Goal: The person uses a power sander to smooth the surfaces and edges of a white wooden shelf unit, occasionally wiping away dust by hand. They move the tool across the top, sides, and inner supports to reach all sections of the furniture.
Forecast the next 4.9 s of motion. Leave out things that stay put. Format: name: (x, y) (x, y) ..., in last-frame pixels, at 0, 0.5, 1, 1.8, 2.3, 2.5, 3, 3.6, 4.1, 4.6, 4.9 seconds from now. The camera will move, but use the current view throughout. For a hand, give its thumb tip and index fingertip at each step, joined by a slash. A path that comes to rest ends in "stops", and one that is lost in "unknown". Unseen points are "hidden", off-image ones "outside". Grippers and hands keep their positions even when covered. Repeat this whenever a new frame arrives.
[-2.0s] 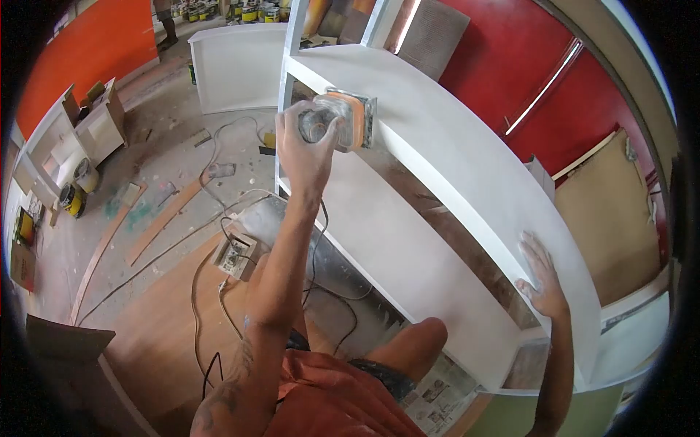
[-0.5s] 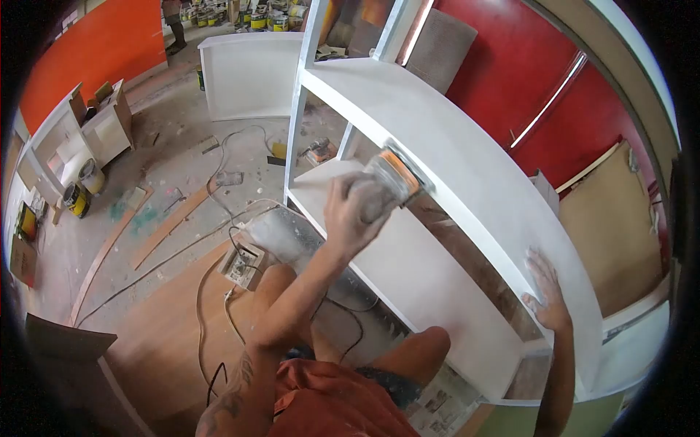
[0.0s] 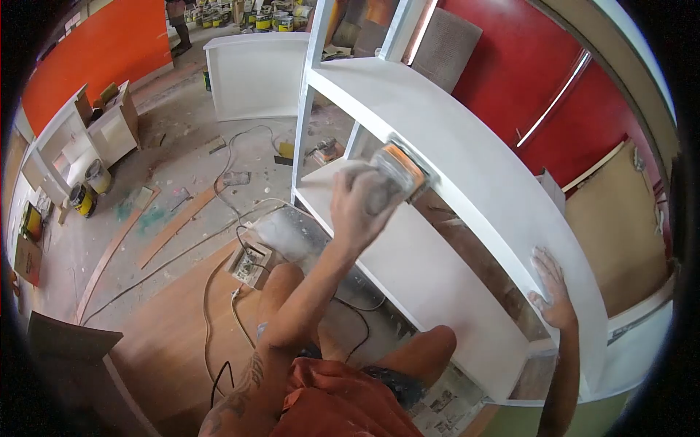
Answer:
grey and orange power sander: (392, 178) (385, 174) (373, 156) (383, 167) (437, 213) (399, 176) (456, 221) (409, 174) (469, 218) (409, 184) (476, 245)
left hand: (396, 197)/(381, 176) (386, 191)/(368, 170) (374, 171)/(355, 149) (374, 181)/(361, 161) (435, 242)/(436, 228) (397, 197)/(387, 174) (449, 254)/(460, 245) (402, 194)/(392, 171) (460, 253)/(472, 245) (402, 198)/(388, 179) (470, 278)/(480, 270)

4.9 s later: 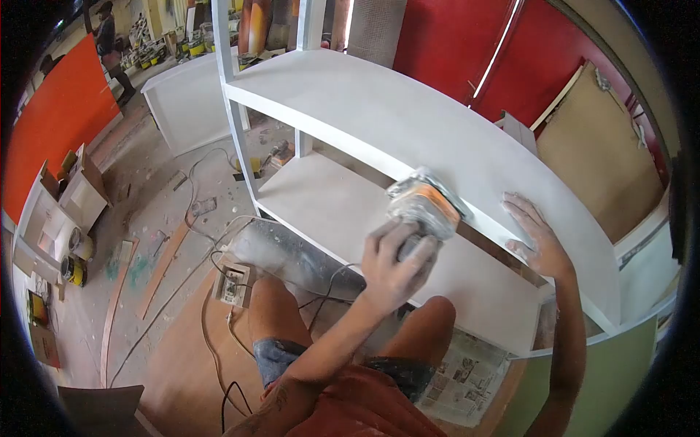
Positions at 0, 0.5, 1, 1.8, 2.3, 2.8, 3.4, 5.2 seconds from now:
grey and orange power sander: (424, 211) (325, 158) (427, 209) (494, 253) (465, 242) (452, 231) (412, 202) (480, 250)
left hand: (430, 247)/(433, 237) (330, 173)/(303, 158) (430, 243)/(429, 230) (477, 313)/(506, 280) (374, 161)/(389, 117) (324, 138)/(331, 99) (324, 132)/(319, 101) (325, 125)/(317, 100)
right hand: (509, 247)/(505, 205) (509, 246)/(507, 204) (512, 241)/(511, 206) (494, 308)/(496, 281) (433, 272)/(478, 276) (411, 260)/(460, 268) (360, 221)/(416, 230) (453, 277)/(496, 280)

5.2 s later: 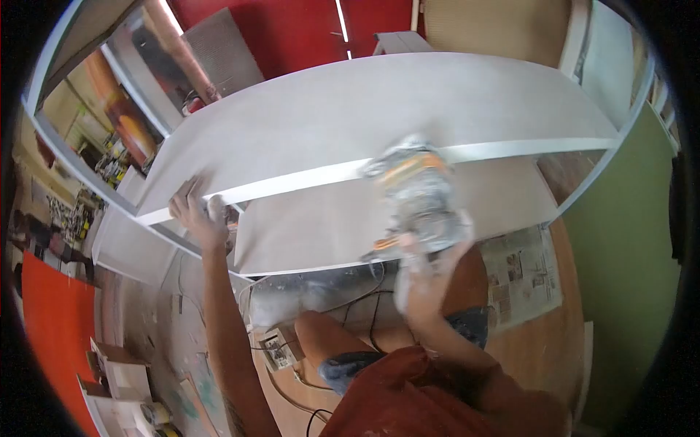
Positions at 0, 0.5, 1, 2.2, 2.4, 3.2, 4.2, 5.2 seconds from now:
grey and orange power sander: (416, 194) (425, 188) (501, 178) (516, 173) (440, 186) (502, 175) (308, 209) (168, 239)
left hand: (218, 194)/(199, 178) (215, 194)/(192, 180) (244, 181)/(223, 173) (250, 186)/(224, 172) (237, 185)/(221, 172) (279, 188)/(238, 166) (325, 268)/(315, 229) (185, 251)/(142, 249)
right hand: (407, 239)/(455, 206) (412, 239)/(455, 206) (508, 216)/(520, 195) (525, 204)/(540, 189) (413, 235)/(463, 198) (505, 214)/(528, 197) (314, 270)/(330, 213) (403, 172)/(364, 139)

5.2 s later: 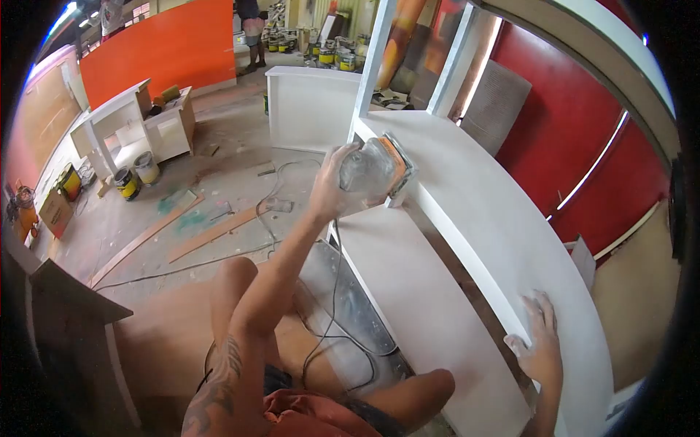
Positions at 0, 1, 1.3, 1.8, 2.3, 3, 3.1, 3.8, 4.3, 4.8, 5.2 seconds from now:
grey and orange power sander: (375, 169) (348, 138) (356, 154) (330, 125) (327, 121) (326, 126) (326, 127) (335, 137) stops
left hand: (370, 189)/(354, 144) (341, 148)/(332, 111) (356, 175)/(338, 139) (327, 130)/(311, 112) (326, 125)/(307, 109) (325, 133)/(307, 113) (325, 135)/(308, 114) (331, 155)/(320, 123) (333, 159)/(323, 125) (333, 155)/(324, 123) (330, 150)/(319, 123)
right hand: (513, 341)/(527, 302) (511, 342)/(525, 304) (508, 343)/(525, 303) (512, 342)/(527, 302) (507, 335)/(523, 297) (505, 329)/(526, 299) (504, 328)/(523, 298) (552, 241)/(554, 234) (548, 232)/(552, 226) (547, 227)/(555, 224) (549, 231)/(561, 223)

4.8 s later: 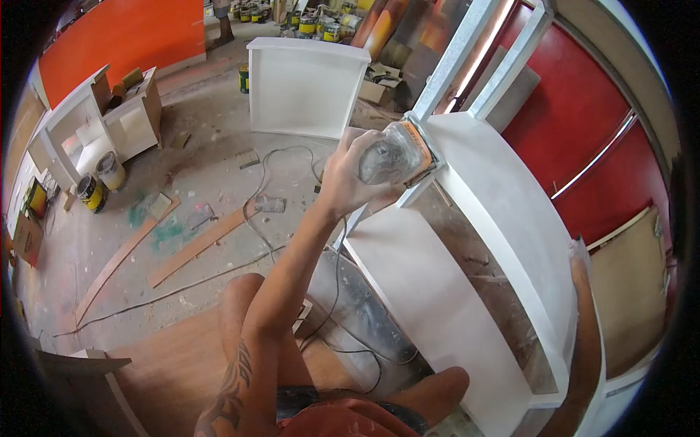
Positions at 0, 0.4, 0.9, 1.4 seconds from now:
grey and orange power sander: (397, 155) (388, 149) (414, 173) (386, 165)
left hand: (389, 180)/(379, 134) (381, 171)/(367, 131) (405, 208)/(404, 163) (382, 181)/(364, 144)

